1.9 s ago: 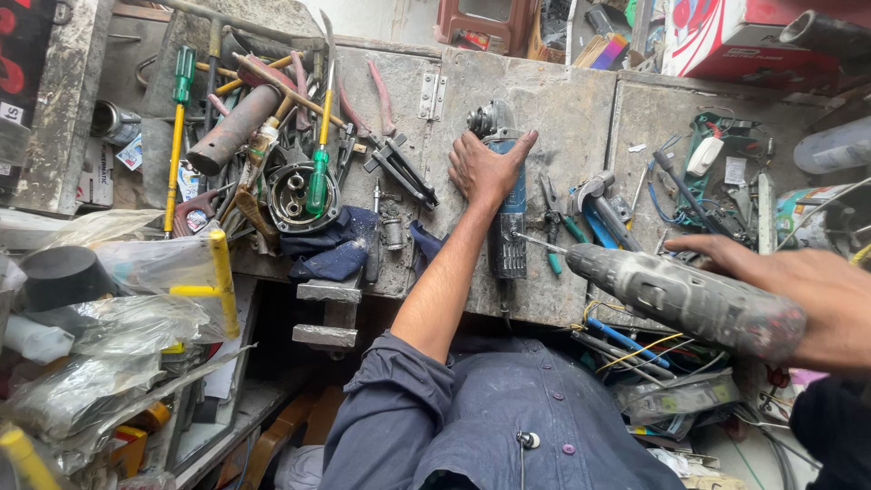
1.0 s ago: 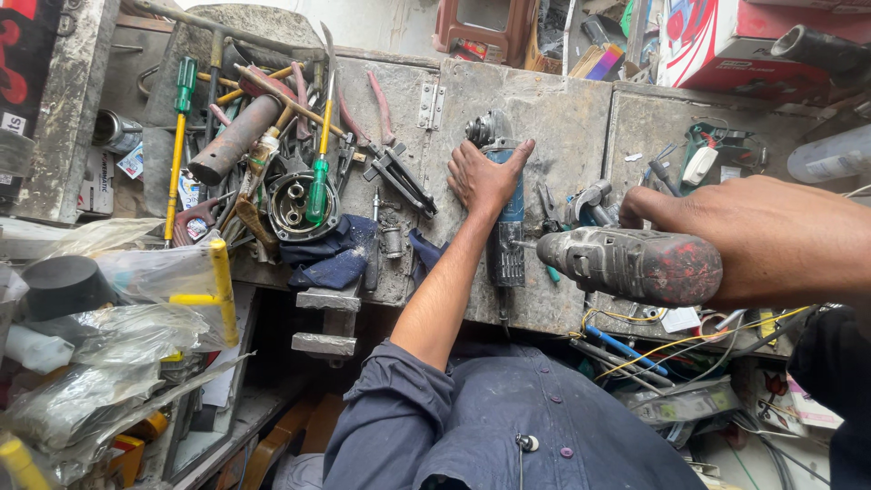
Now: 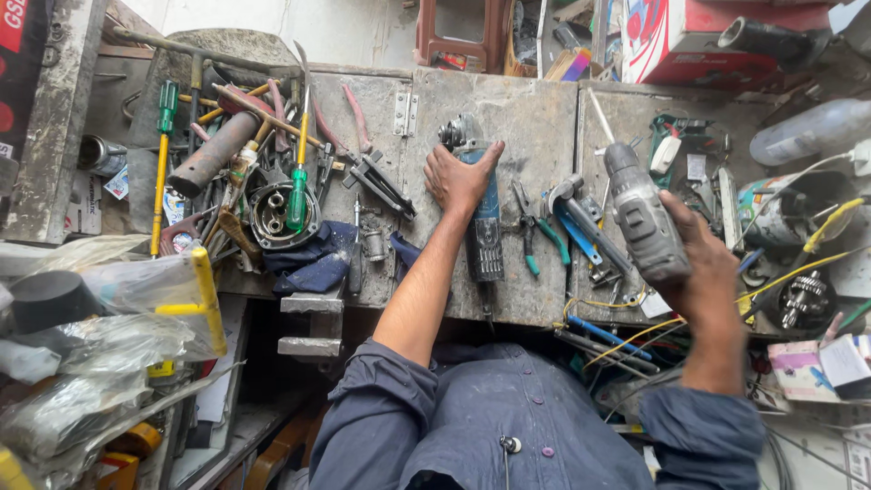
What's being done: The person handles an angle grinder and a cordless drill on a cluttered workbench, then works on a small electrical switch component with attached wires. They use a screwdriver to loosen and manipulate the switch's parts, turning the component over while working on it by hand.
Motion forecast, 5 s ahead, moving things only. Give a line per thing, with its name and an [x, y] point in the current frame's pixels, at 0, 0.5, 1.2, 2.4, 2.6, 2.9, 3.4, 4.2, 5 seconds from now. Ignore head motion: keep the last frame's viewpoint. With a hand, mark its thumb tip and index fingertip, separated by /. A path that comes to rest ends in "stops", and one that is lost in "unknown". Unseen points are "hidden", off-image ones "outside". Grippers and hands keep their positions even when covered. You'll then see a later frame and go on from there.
grey cordless drill: [648, 229] [613, 239] stops
left hand: [501, 148]/[446, 152] [499, 184]/[441, 162] [479, 162]/[500, 165] [493, 167]/[441, 135] stops
right hand: [644, 262]/[663, 192] [633, 266]/[627, 210] [475, 279]/[495, 242] [483, 234]/[491, 225] [485, 237]/[500, 234] [479, 247]/[499, 236] [482, 238]/[499, 233] [465, 234]/[477, 241] [659, 221]/[664, 220]

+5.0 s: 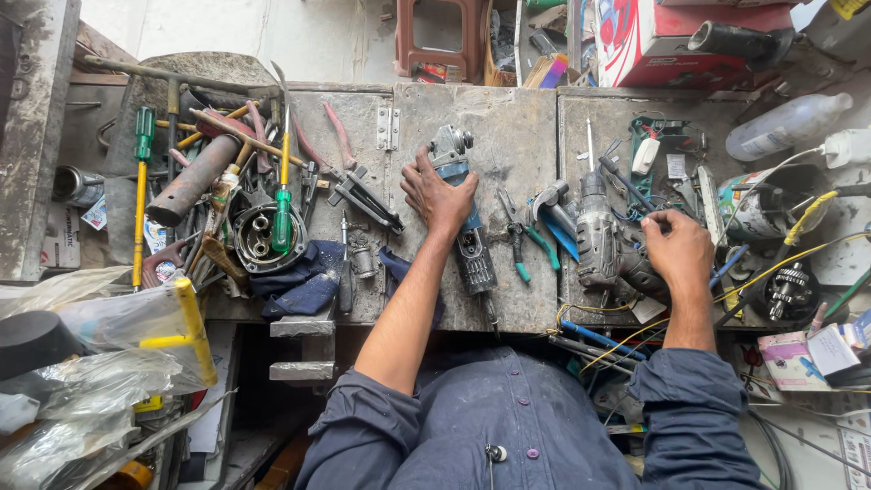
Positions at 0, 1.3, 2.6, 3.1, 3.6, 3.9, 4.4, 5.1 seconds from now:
grey cordless drill: [602, 248] [601, 244] [548, 271] [552, 286] stops
right hand: [645, 221]/[650, 220] [613, 202]/[625, 202] [530, 311]/[553, 250] [629, 246]/[638, 231] [596, 220]/[600, 209] [579, 216]/[589, 205] [496, 254]/[498, 244] [485, 257]/[483, 245]

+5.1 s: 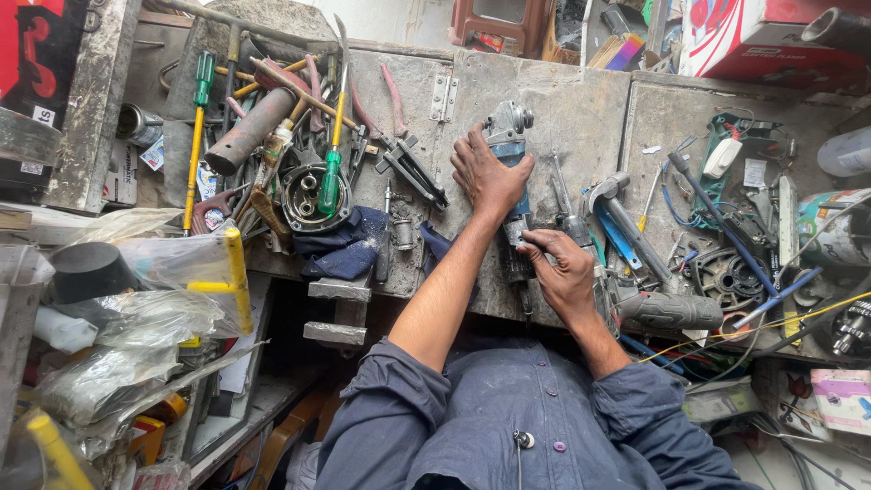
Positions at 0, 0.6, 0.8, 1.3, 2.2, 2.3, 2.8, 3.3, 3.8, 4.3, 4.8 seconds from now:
grey cordless drill: [608, 295] [608, 295] [608, 295] [608, 295] [608, 295] [598, 278] [603, 297] [723, 321] [701, 289] [574, 291] [565, 305]
right hand: [526, 245]/[525, 232] [519, 245]/[520, 230] [521, 245]/[520, 230] [511, 241]/[528, 220] [619, 298]/[608, 254] [636, 319]/[621, 263] [620, 331]/[616, 265] [738, 360]/[720, 278] [720, 344]/[719, 251] [600, 312]/[583, 264] [604, 320]/[599, 271]

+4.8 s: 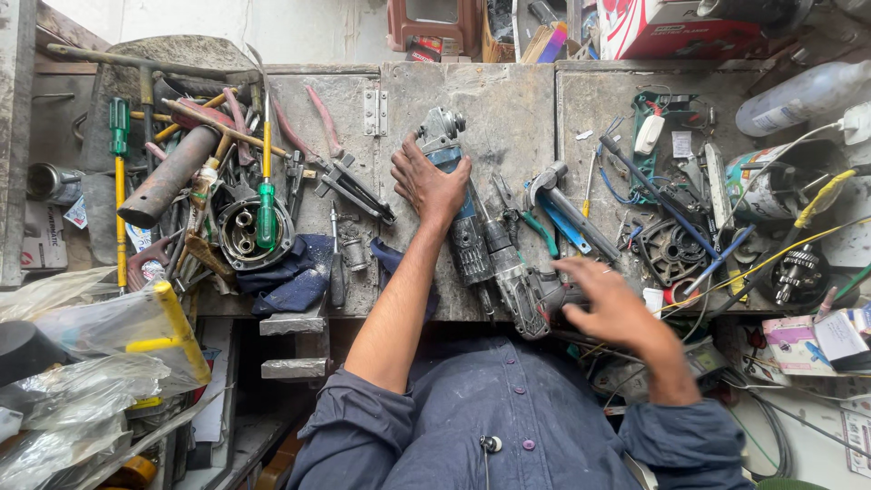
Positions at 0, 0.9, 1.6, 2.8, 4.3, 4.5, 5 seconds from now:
right hand: [568, 308]/[555, 260] [624, 234]/[635, 221] [493, 246]/[501, 239] [480, 246]/[477, 234] [473, 242]/[482, 238] stops

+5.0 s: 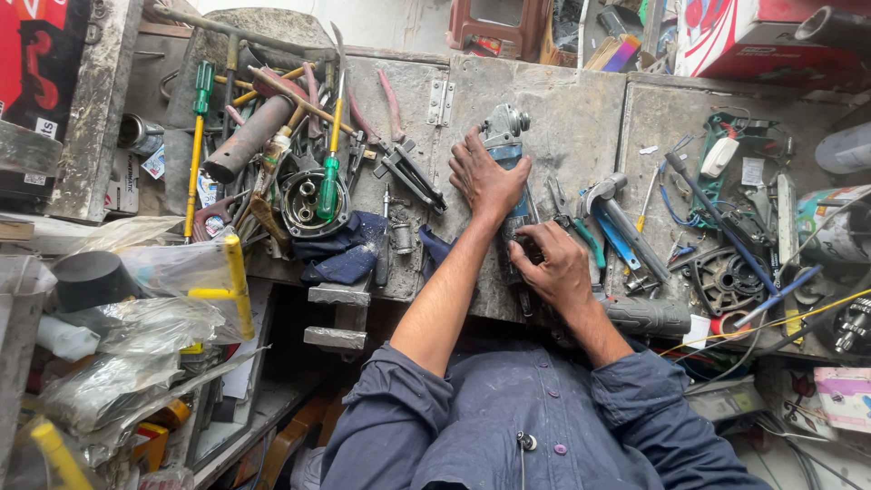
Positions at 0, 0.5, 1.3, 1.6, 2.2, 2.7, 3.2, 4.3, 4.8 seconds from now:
grey cordless drill: [561, 313] [563, 304] [592, 318] [720, 316] [673, 299] [665, 290] [627, 238] [654, 323] [666, 270]
left hand: [528, 160]/[475, 128] [527, 156]/[473, 129] [530, 241]/[504, 221] [531, 239]/[507, 224] [535, 237]/[511, 223] [531, 239]/[507, 225] [529, 242]/[503, 226] stops
right hand: [514, 244]/[523, 236] [551, 267]/[558, 254] [632, 357]/[611, 283] [710, 377]/[699, 297] [716, 342]/[658, 247] [690, 348]/[637, 240] [652, 283]/[615, 207] [676, 367]/[634, 262] [652, 317]/[696, 247]

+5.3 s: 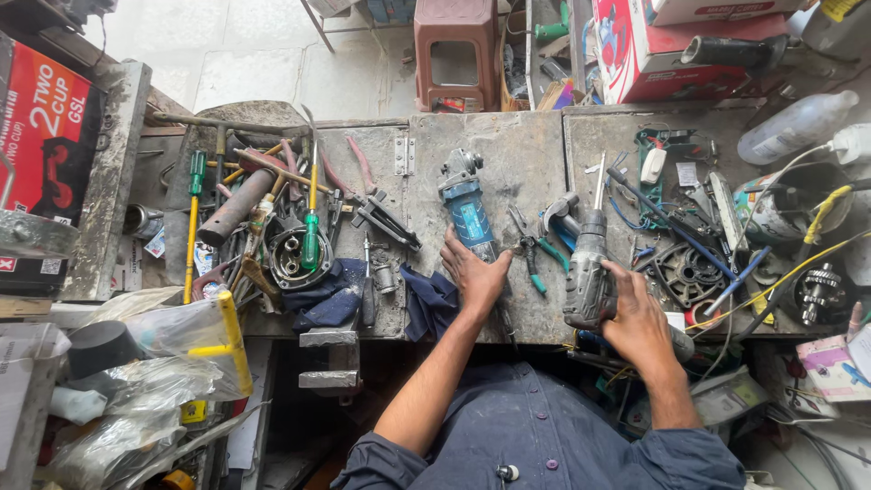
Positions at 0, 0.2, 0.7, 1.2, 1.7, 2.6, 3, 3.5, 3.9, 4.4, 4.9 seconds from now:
white switch with red wires: [652, 166] [652, 166] [652, 166] [652, 166] [652, 166] [652, 166] [658, 158] [621, 183] [568, 237] [462, 231] [436, 216]
left hand: [509, 254]/[447, 228] [504, 255]/[445, 226] [501, 254]/[444, 226] [505, 254]/[448, 225] [504, 254]/[447, 225] [502, 254]/[445, 225] [503, 253]/[448, 224] [504, 253]/[449, 224] [507, 246]/[452, 223] [477, 224]/[475, 224] [453, 219]/[442, 202]
right hand: [612, 317]/[606, 260] [602, 324]/[596, 266] [595, 325]/[591, 267] [592, 324]/[597, 265] [579, 317]/[585, 273] [658, 169]/[678, 158] [635, 155]/[656, 154] [634, 182]/[619, 163] [573, 239]/[566, 228] [494, 269]/[508, 237] [460, 261]/[500, 217]

